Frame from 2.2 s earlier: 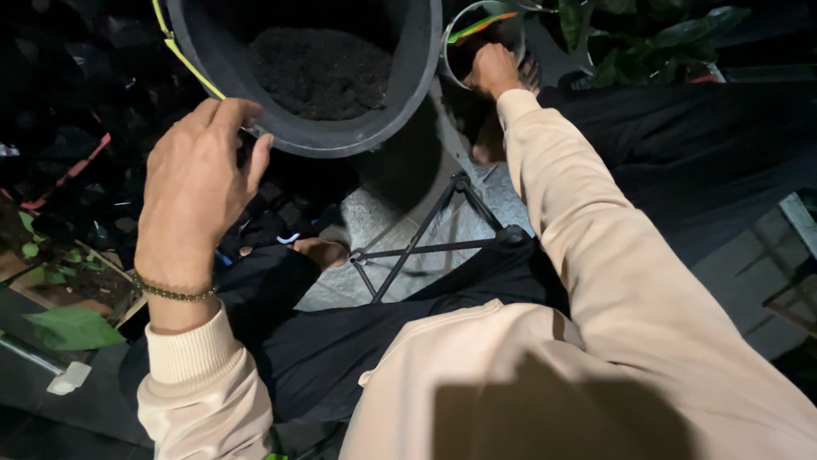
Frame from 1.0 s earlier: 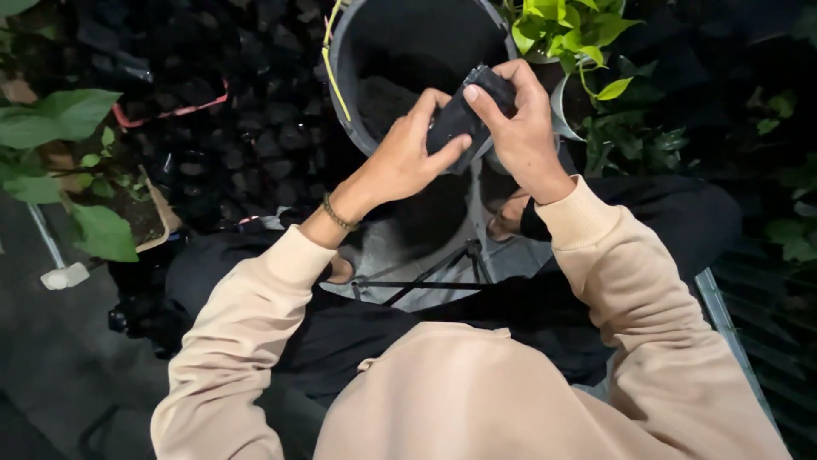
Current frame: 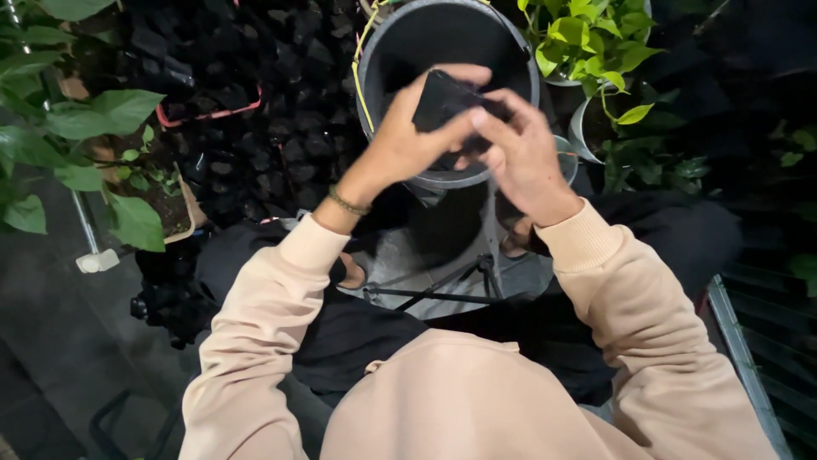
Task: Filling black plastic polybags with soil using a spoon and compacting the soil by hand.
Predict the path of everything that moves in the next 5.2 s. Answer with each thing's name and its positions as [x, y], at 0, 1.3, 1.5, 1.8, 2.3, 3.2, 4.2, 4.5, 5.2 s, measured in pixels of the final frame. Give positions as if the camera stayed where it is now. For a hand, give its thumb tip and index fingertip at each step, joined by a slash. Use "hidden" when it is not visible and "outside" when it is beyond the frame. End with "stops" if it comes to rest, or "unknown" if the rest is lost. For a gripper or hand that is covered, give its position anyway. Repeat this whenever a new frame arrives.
black plastic polybag: [451, 105] hidden hidden hidden hidden [455, 54] [439, 73] [439, 80] [443, 83]
right hand: [472, 113]/[471, 109] [495, 212]/[502, 207] [486, 201]/[491, 198] [477, 201]/[480, 201] [492, 187]/[491, 192] [486, 38]/[491, 46] [461, 64]/[462, 64] [442, 82]/[455, 64] [473, 90]/[463, 68]

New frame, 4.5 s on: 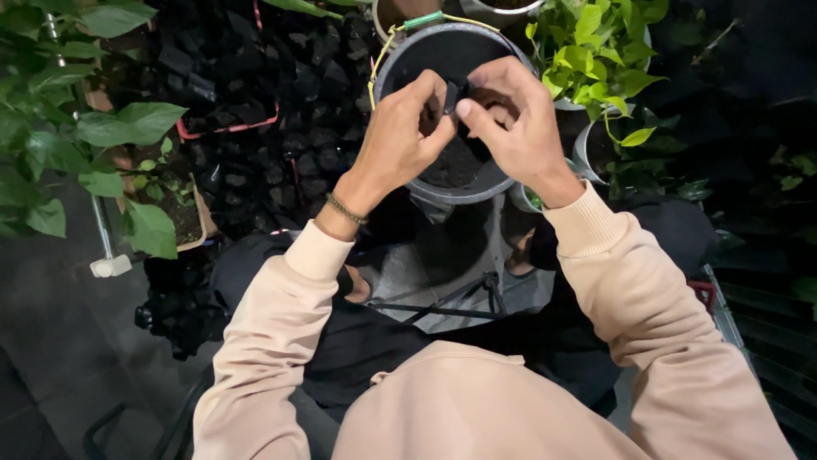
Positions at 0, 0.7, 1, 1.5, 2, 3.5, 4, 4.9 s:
left hand: [452, 112]/[434, 116] [439, 127]/[417, 134] [445, 115]/[427, 91] [418, 131]/[417, 104] [431, 136]/[428, 124] [426, 129]/[431, 102] [414, 137]/[415, 108] [452, 122]/[430, 111]
right hand: [459, 102]/[471, 86] [487, 111]/[478, 90] [492, 108]/[485, 91] [505, 110]/[504, 75] [521, 96]/[504, 79] [507, 118]/[499, 100] [511, 124]/[509, 96] [495, 109]/[510, 106]

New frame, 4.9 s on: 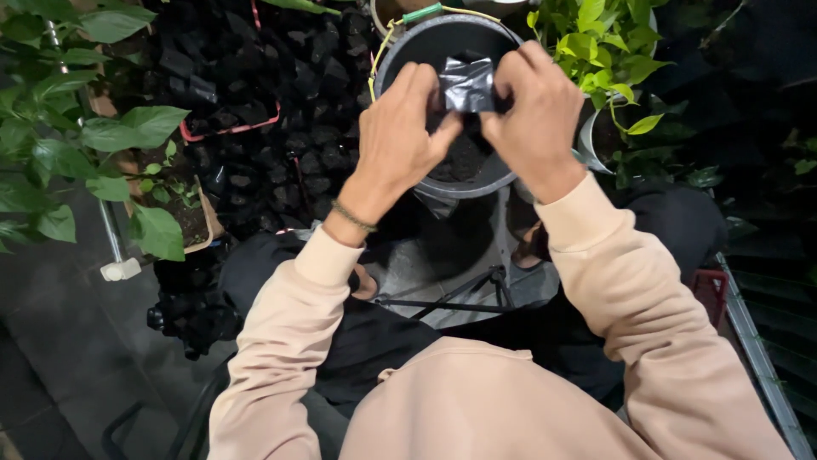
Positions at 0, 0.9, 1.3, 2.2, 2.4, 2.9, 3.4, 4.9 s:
black plastic polybag: [467, 87] [477, 146] [467, 112] [464, 130] [463, 126] [458, 132] [458, 125] [416, 97]
left hand: [453, 115]/[431, 104] [485, 181]/[477, 126] [474, 149]/[466, 81] [473, 160]/[468, 110] [469, 153]/[474, 99] [471, 169]/[466, 95] [464, 142]/[470, 91] [448, 110]/[426, 64]
right hand: [497, 100]/[512, 97] [503, 127]/[497, 117] [457, 157]/[461, 123] [468, 160]/[501, 161] [443, 161]/[483, 156] [462, 150]/[477, 154] [441, 155]/[478, 150] [532, 97]/[515, 81]

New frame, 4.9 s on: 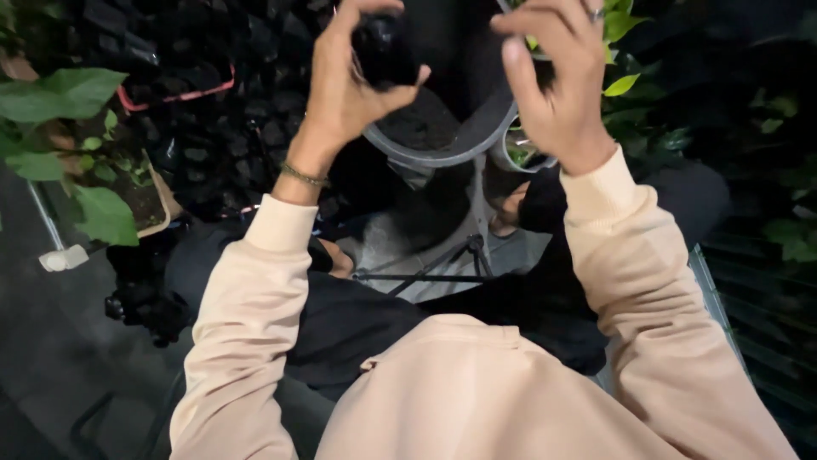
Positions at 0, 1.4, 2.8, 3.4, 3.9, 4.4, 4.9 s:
black plastic polybag: [387, 51] [342, 19] [326, 23] [340, 16] [352, 9] [401, 8] [420, 34]
metal spoon: hidden hidden hidden hidden hidden [516, 33] [536, 14]
left hand: [423, 67]/[396, 12] [405, 29]/outside [394, 40]/outside unknown
right hand: [516, 47]/[496, 30] [439, 80]/[438, 80] [446, 95]/[447, 78] [446, 127]/[442, 114] [467, 106]/[460, 102] [536, 35]/[534, 33] [550, 6]/[557, 5]

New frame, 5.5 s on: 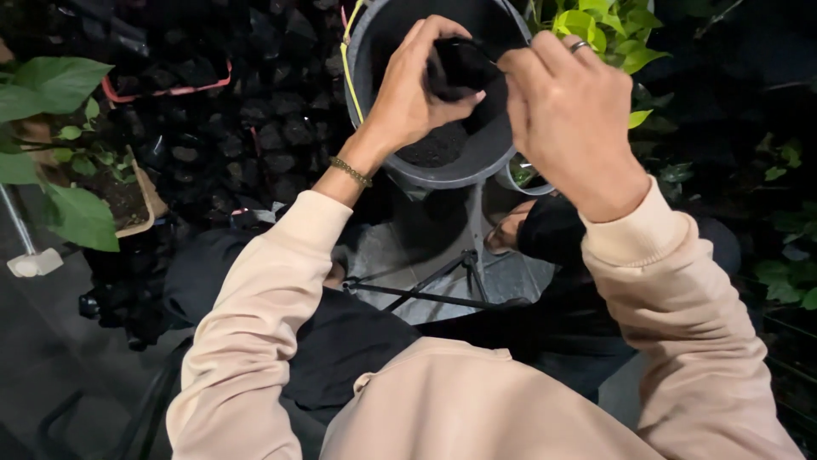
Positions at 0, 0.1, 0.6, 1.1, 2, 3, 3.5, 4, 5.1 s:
black plastic polybag: [456, 70] [449, 63] [450, 60] [457, 60] [475, 89] [446, 68] hidden hidden [463, 84]
metal spoon: [493, 60] [496, 46] [495, 48] [553, 3] [492, 28] [479, 89] [476, 104] hidden [534, 82]
left hand: [476, 94]/[463, 42] [476, 82]/[459, 36] [468, 90]/[464, 24] [485, 97]/[473, 26] [503, 119]/[508, 59] [478, 93]/[453, 38] unknown
right hand: [517, 67]/[507, 68] [523, 53]/[514, 58] [534, 59]/[516, 63] [542, 49]/[575, 31] [480, 71]/[521, 70] unknown

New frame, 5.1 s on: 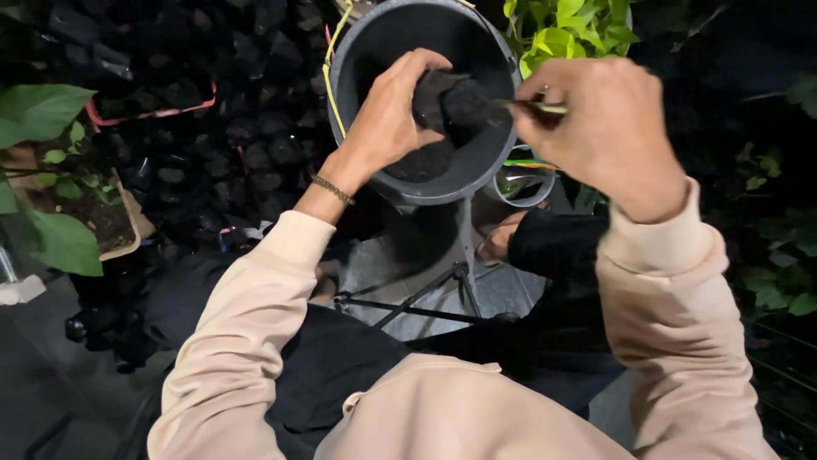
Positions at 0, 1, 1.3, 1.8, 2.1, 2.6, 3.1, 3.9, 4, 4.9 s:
black plastic polybag: [443, 105] [436, 96] [428, 91] [431, 98] [434, 101] [435, 101] [426, 94] [444, 113] [445, 117] [446, 121]
metal spoon: [511, 103] [486, 81] [483, 87] [474, 97] [479, 98] [481, 87] [485, 89] [476, 57] stops
left hand: [441, 134]/[447, 71] [463, 121]/[449, 67] [460, 109]/[445, 57] [457, 112]/[444, 57] [444, 116]/[449, 64] [461, 122]/[451, 64] [458, 113]/[442, 56] [471, 135]/[458, 79] [471, 141]/[462, 81] [463, 145]/[453, 87]
right hand: [516, 104]/[518, 101] [524, 94]/[510, 95] [517, 96]/[503, 101] [504, 103]/[494, 105] [517, 107]/[504, 116] [516, 100]/[499, 105] [526, 100]/[508, 100] [467, 101]/[491, 118] [470, 98]/[488, 112] [467, 98]/[487, 99]

